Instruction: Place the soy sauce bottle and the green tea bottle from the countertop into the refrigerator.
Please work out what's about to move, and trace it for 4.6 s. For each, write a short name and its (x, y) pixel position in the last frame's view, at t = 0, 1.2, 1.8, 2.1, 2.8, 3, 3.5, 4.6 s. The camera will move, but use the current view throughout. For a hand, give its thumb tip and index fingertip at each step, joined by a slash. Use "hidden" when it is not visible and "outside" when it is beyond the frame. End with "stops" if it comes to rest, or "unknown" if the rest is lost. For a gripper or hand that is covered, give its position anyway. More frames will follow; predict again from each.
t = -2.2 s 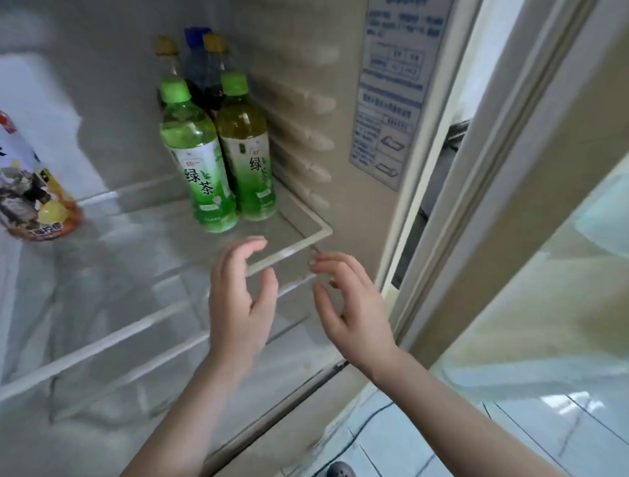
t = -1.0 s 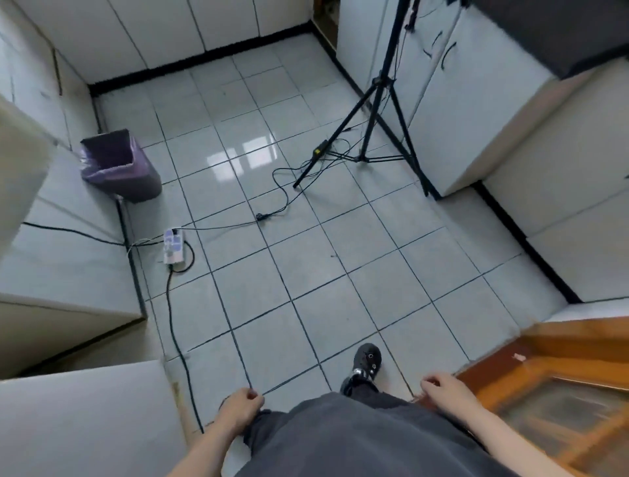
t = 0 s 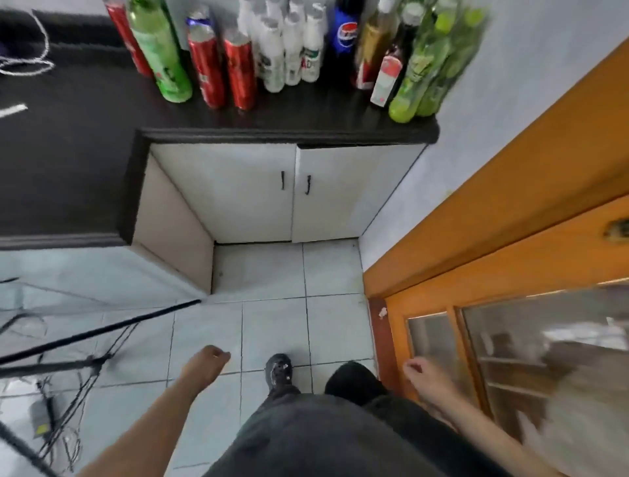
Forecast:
dark soy sauce bottle with white cap: (392, 67) (392, 67) (397, 62) (368, 63) (300, 101) (291, 141) (285, 333) outside
iced green tea bottle with lime cap: (421, 69) (421, 69) (423, 67) (419, 67) (357, 86) (339, 111) (286, 239) outside
left hand: (227, 355)/(224, 366) (395, 23)/(397, 13) (408, 30)/(412, 11) (383, 15)/outside (286, 42)/(283, 22) (264, 87)/(258, 74) (229, 334)/(215, 339) unknown
right hand: (403, 367)/(400, 367) (434, 33)/(456, 27) (433, 21)/(439, 32) (428, 23)/(434, 34) (363, 24)/(357, 39) (337, 52)/(329, 67) (249, 212)/(250, 217) unknown

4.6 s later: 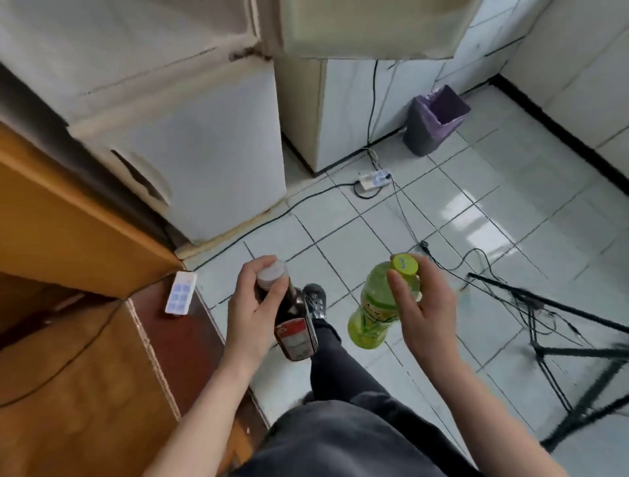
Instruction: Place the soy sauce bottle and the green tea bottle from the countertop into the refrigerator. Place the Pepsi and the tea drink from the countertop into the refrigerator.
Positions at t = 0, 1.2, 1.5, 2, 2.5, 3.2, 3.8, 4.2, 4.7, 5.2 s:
dark soy sauce bottle with white cap: (290, 317) outside outside outside outside outside outside hidden hidden hidden
iced green tea bottle with lime cap: (380, 304) outside outside outside outside outside outside outside hidden hidden
left hand: (285, 278)/(280, 260) outside outside outside outside outside outside (269, 111)/(275, 115) (283, 247)/(282, 248) (360, 283)/(354, 283)
right hand: (391, 272)/(391, 268) outside outside outside outside outside outside (297, 141)/(299, 144) (335, 374)/(330, 378) (358, 415)/(349, 418)

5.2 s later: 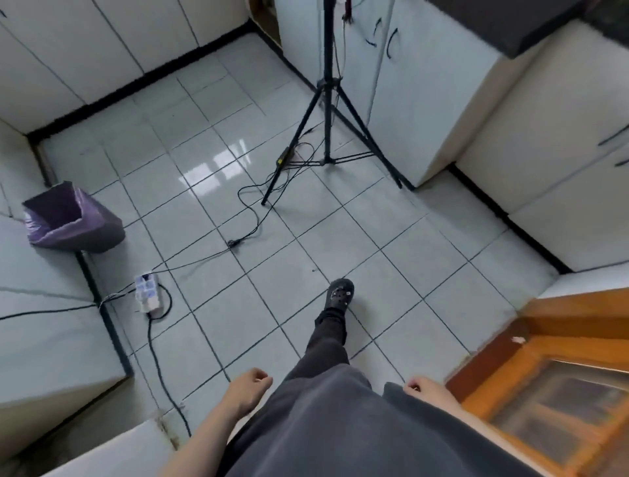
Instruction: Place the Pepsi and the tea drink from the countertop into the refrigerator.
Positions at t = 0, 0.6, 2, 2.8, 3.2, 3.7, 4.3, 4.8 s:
Pepsi bottle with blue cap: hidden outside outside outside outside outside outside (614, 82)
left hand: (270, 379)/(269, 381) (360, 185)/(354, 189) outside outside outside outside outside outside
right hand: (401, 386)/(404, 392) (475, 280)/(465, 286) outside outside outside outside outside outside

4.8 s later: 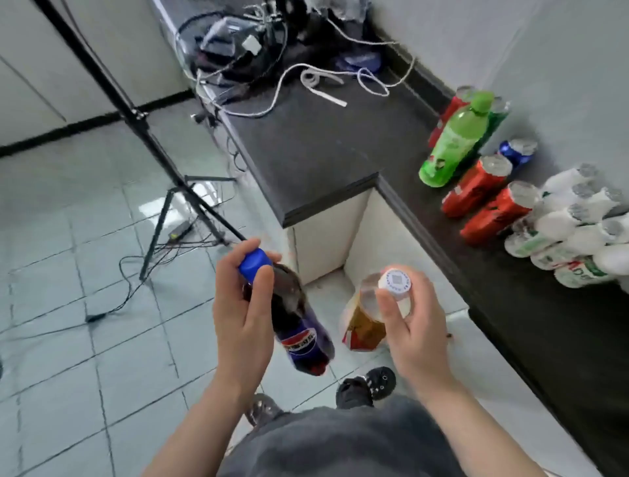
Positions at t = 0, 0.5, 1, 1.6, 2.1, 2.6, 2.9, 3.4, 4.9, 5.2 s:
Pepsi bottle with blue cap: (292, 317) outside outside hidden hidden hidden hidden hidden hidden hidden
amber tea bottle with white cap: (371, 313) (22, 454) outside hidden hidden hidden hidden hidden hidden hidden
left hand: (265, 267)/(265, 245) outside unknown
right hand: (379, 288)/(381, 272) outside/(13, 392) outside unknown

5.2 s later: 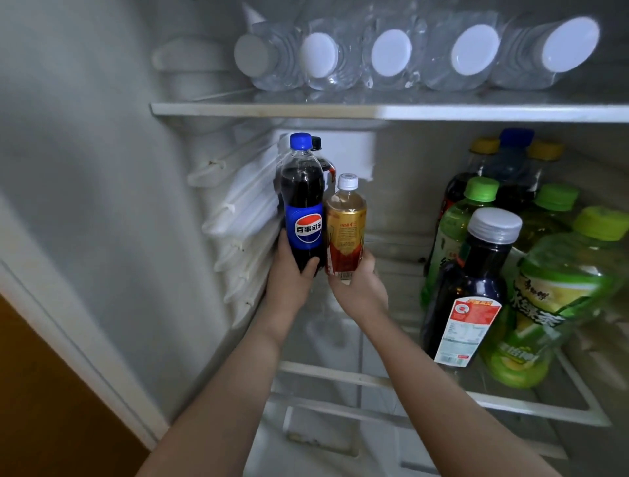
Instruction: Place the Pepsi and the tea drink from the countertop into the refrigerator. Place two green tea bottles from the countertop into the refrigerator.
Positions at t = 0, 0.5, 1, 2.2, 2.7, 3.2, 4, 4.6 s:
Pepsi bottle with blue cap: (305, 205) (291, 222) hidden hidden hidden hidden hidden hidden
amber tea bottle with white cap: (346, 228) (333, 246) hidden hidden hidden hidden hidden hidden
left hand: (317, 258)/(291, 222) (328, 375)/(340, 359) outside unknown
right hand: (330, 270)/(359, 249) (398, 415)/(384, 393) outside unknown

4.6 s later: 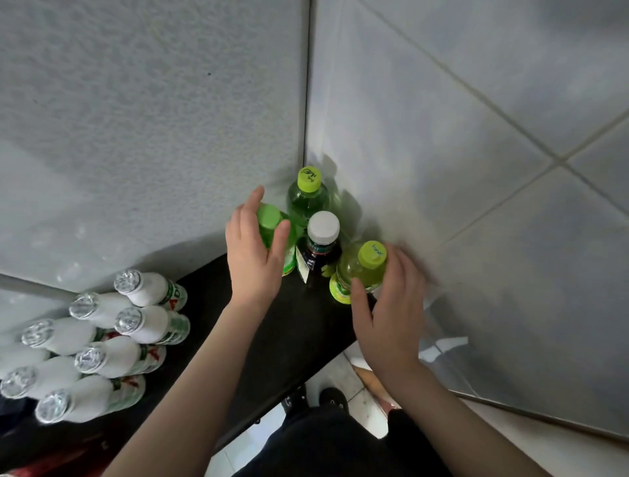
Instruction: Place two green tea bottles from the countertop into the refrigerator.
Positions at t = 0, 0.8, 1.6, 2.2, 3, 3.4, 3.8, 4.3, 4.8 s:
green tea bottle with green cap: (276, 239) (252, 297) outside outside hidden hidden hidden hidden hidden
iced green tea bottle with lime cap: (356, 272) (338, 284) (277, 446) outside hidden hidden hidden hidden hidden
left hand: (286, 219)/(260, 191) (236, 277)/(232, 265) outside outside unknown
right hand: (359, 275)/(383, 246) (328, 283)/(337, 259) (261, 438)/(254, 439) outside unknown

